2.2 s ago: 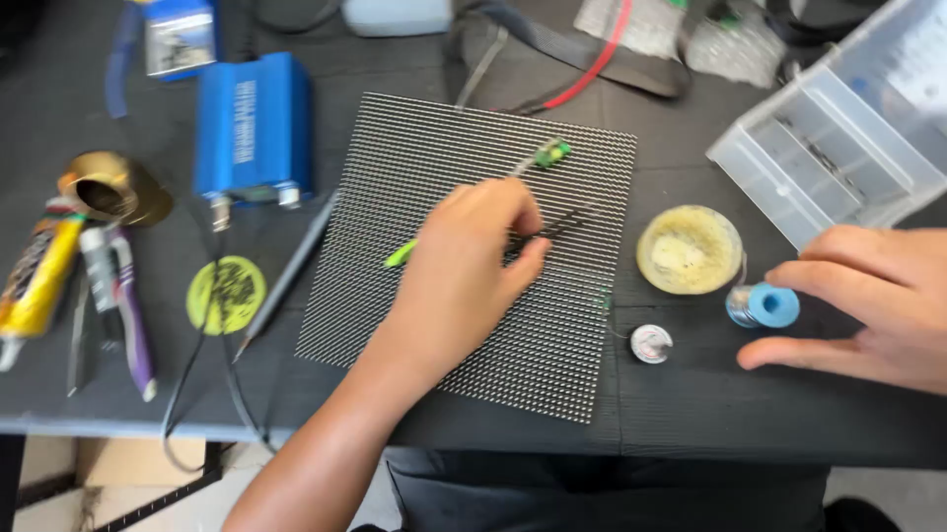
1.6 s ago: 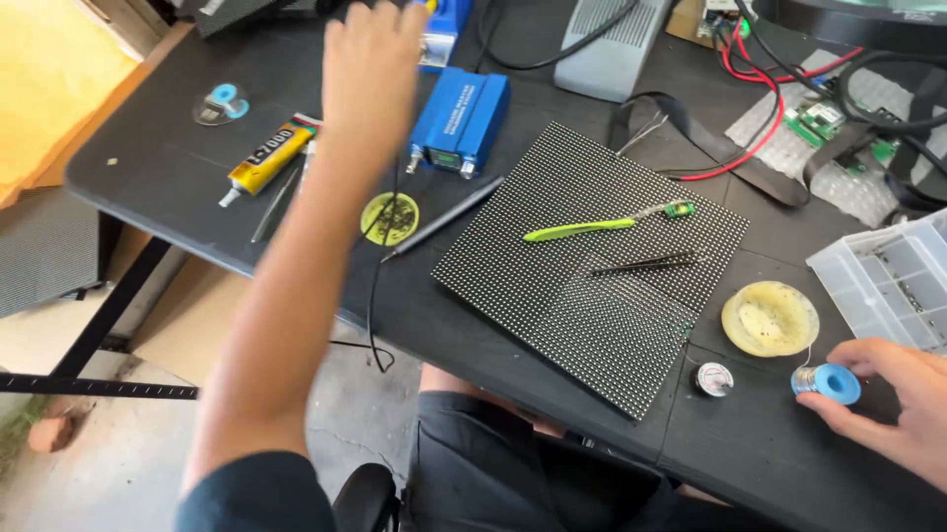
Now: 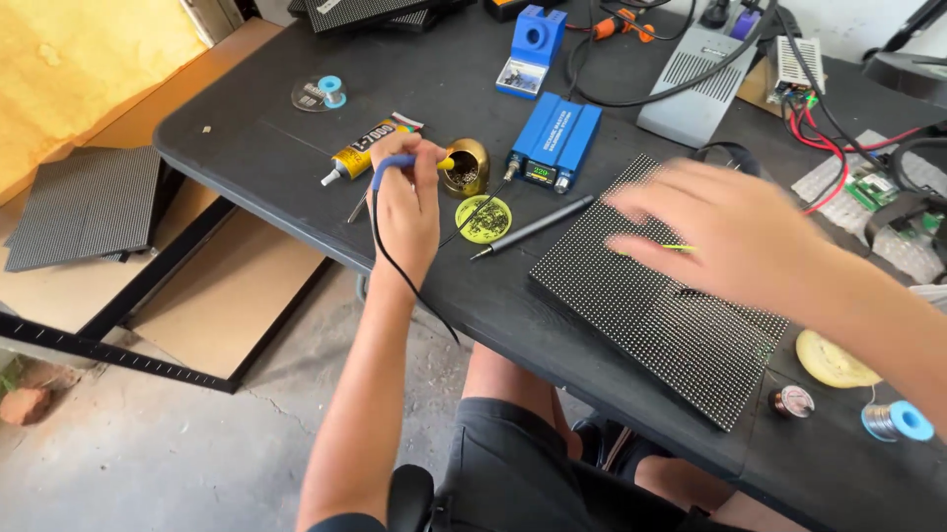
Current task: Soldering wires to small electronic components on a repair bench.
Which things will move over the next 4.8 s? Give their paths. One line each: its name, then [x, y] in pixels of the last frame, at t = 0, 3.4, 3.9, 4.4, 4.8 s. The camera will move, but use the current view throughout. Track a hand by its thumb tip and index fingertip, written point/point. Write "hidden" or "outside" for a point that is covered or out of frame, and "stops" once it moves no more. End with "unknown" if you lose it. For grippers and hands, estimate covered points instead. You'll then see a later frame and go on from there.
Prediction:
blue and yellow soldering iron: [422, 161] hidden hidden [455, 180] [441, 180]
right hand: [622, 250]/[620, 206] [496, 154]/[492, 157] [494, 164]/[487, 157] [491, 172]/[465, 149] [489, 176]/[462, 154]

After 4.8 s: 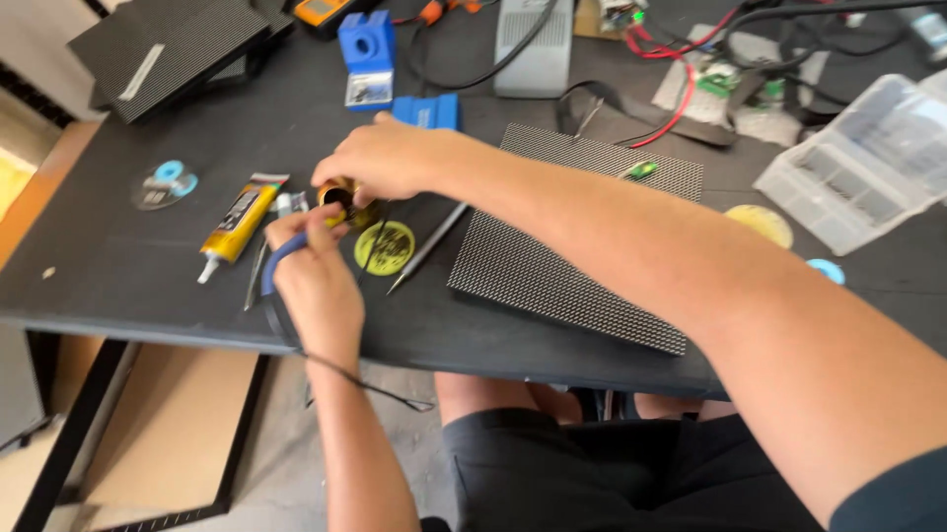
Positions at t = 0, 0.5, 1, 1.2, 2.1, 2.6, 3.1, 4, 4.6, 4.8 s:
blue and yellow soldering iron: [308, 233] [286, 239] [288, 245] [292, 240] [427, 284] [690, 204] [681, 166] [687, 196] [691, 203] [694, 202]
blue spool of solder wire: [824, 270] [824, 270] [824, 270] [824, 270] [824, 270] [824, 270] [843, 262] [817, 282] stops
left hand: [308, 220]/[320, 219] [286, 224]/[301, 225] [284, 227]/[299, 228] [286, 229]/[299, 230] [385, 297]/[369, 267] [669, 192]/[655, 196] [673, 148]/[666, 155] [680, 183]/[673, 192] [684, 193]/[680, 201] [684, 187]/[681, 199]
right hand: [364, 203]/[328, 192] [362, 207]/[328, 191] [361, 207]/[324, 192] [360, 209]/[322, 191] [664, 158]/[649, 117] [824, 301]/[846, 246] [831, 275]/[830, 251] [801, 287]/[788, 265] [801, 292]/[780, 261] [806, 284]/[784, 258]

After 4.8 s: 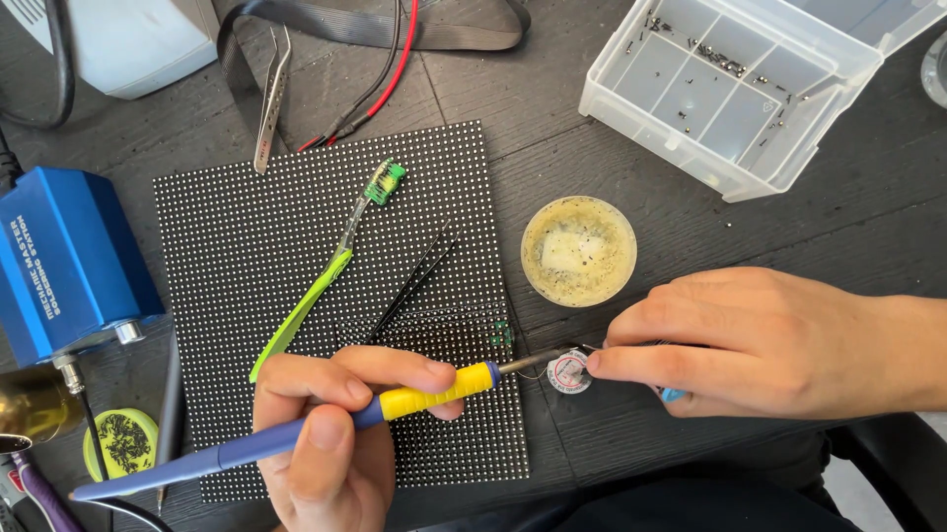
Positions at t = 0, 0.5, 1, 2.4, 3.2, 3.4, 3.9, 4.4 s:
left hand: [328, 412]/[351, 403] [334, 411]/[368, 401] [337, 417]/[368, 405] [340, 412]/[372, 403] stops

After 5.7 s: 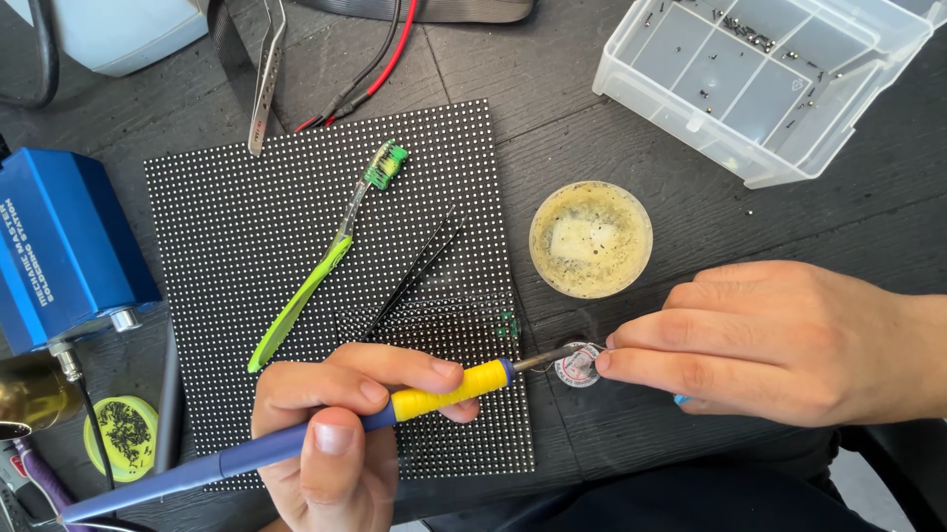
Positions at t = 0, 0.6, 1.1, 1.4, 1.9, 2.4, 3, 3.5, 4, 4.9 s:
blue and yellow soldering iron: [383, 411] [382, 412] [310, 424] [403, 447] [439, 426] [445, 420] stops
blue spool of solder wire: [682, 395] [682, 398] [675, 408] [660, 393] hidden hidden hidden hidden hidden hidden
left hand: [336, 412]/[370, 404] [336, 415]/[370, 400] [249, 456]/[290, 432] [380, 481]/[420, 430] [435, 466]/[447, 427] [435, 460]/[453, 423] [440, 460]/[456, 424] [437, 463]/[455, 423] [440, 465]/[456, 425] [435, 464]/[456, 432]
right hand: [674, 396]/[608, 358] [677, 398]/[609, 358] [669, 402]/[610, 371] [651, 388]/[602, 360] [645, 387]/[619, 363] [653, 389]/[623, 364] stops

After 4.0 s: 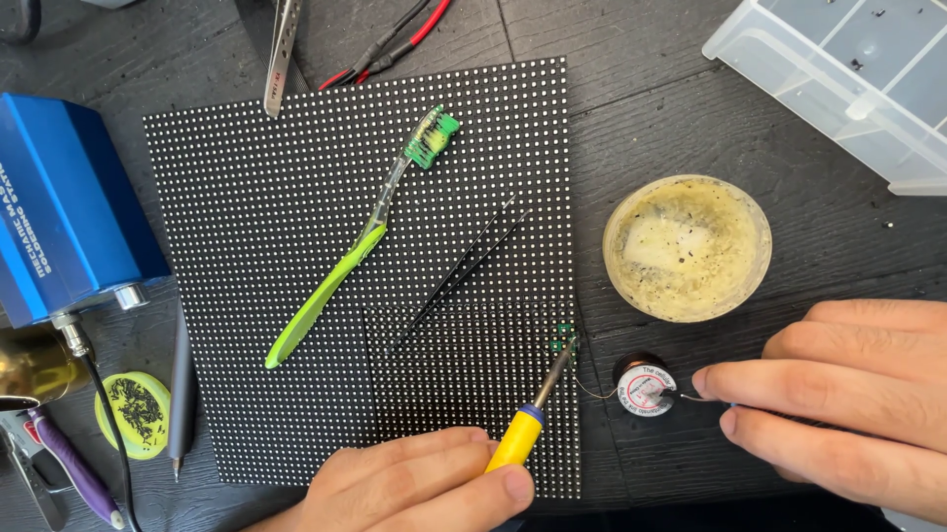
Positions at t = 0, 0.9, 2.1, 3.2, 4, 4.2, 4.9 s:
left hand: [486, 522]/[511, 480] [482, 523]/[510, 489] [484, 518]/[509, 486] [494, 511]/[504, 482] [501, 507]/[505, 484] [495, 512]/[505, 482] [486, 516]/[502, 486]

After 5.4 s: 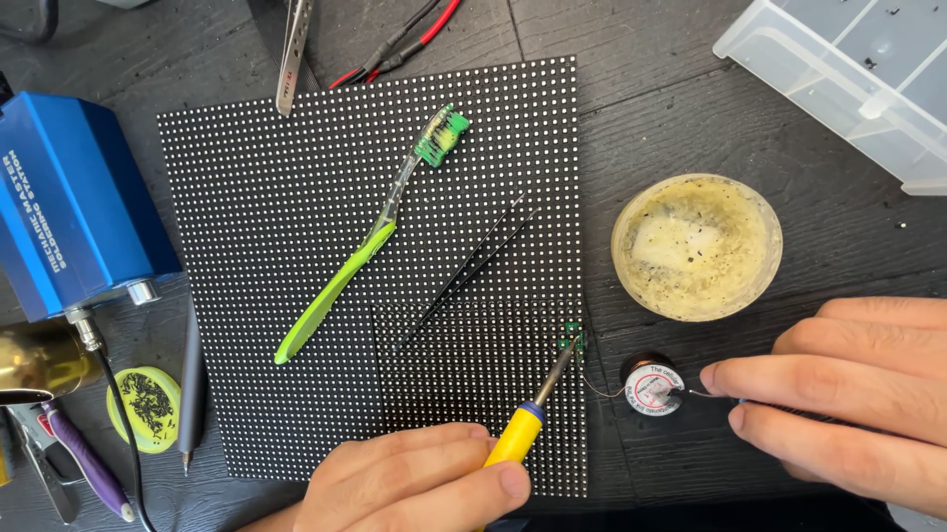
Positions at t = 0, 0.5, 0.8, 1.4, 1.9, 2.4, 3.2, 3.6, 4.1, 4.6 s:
blue and yellow soldering iron: [499, 465] [501, 466] [497, 471] [501, 470] [503, 470] [500, 476] hidden hidden outside outside
blue spool of solder wire: hidden hidden hidden hidden [805, 409] [805, 428] [772, 514] [787, 503] [790, 406] [790, 374]
right hand: [776, 455]/[741, 416] [774, 453]/[742, 418] [771, 449]/[741, 416] [775, 453]/[742, 416] [778, 448]/[745, 414] [785, 434]/[733, 394] [713, 498]/[698, 484] [726, 492]/[707, 483] [739, 415]/[713, 388] [738, 383]/[715, 357]

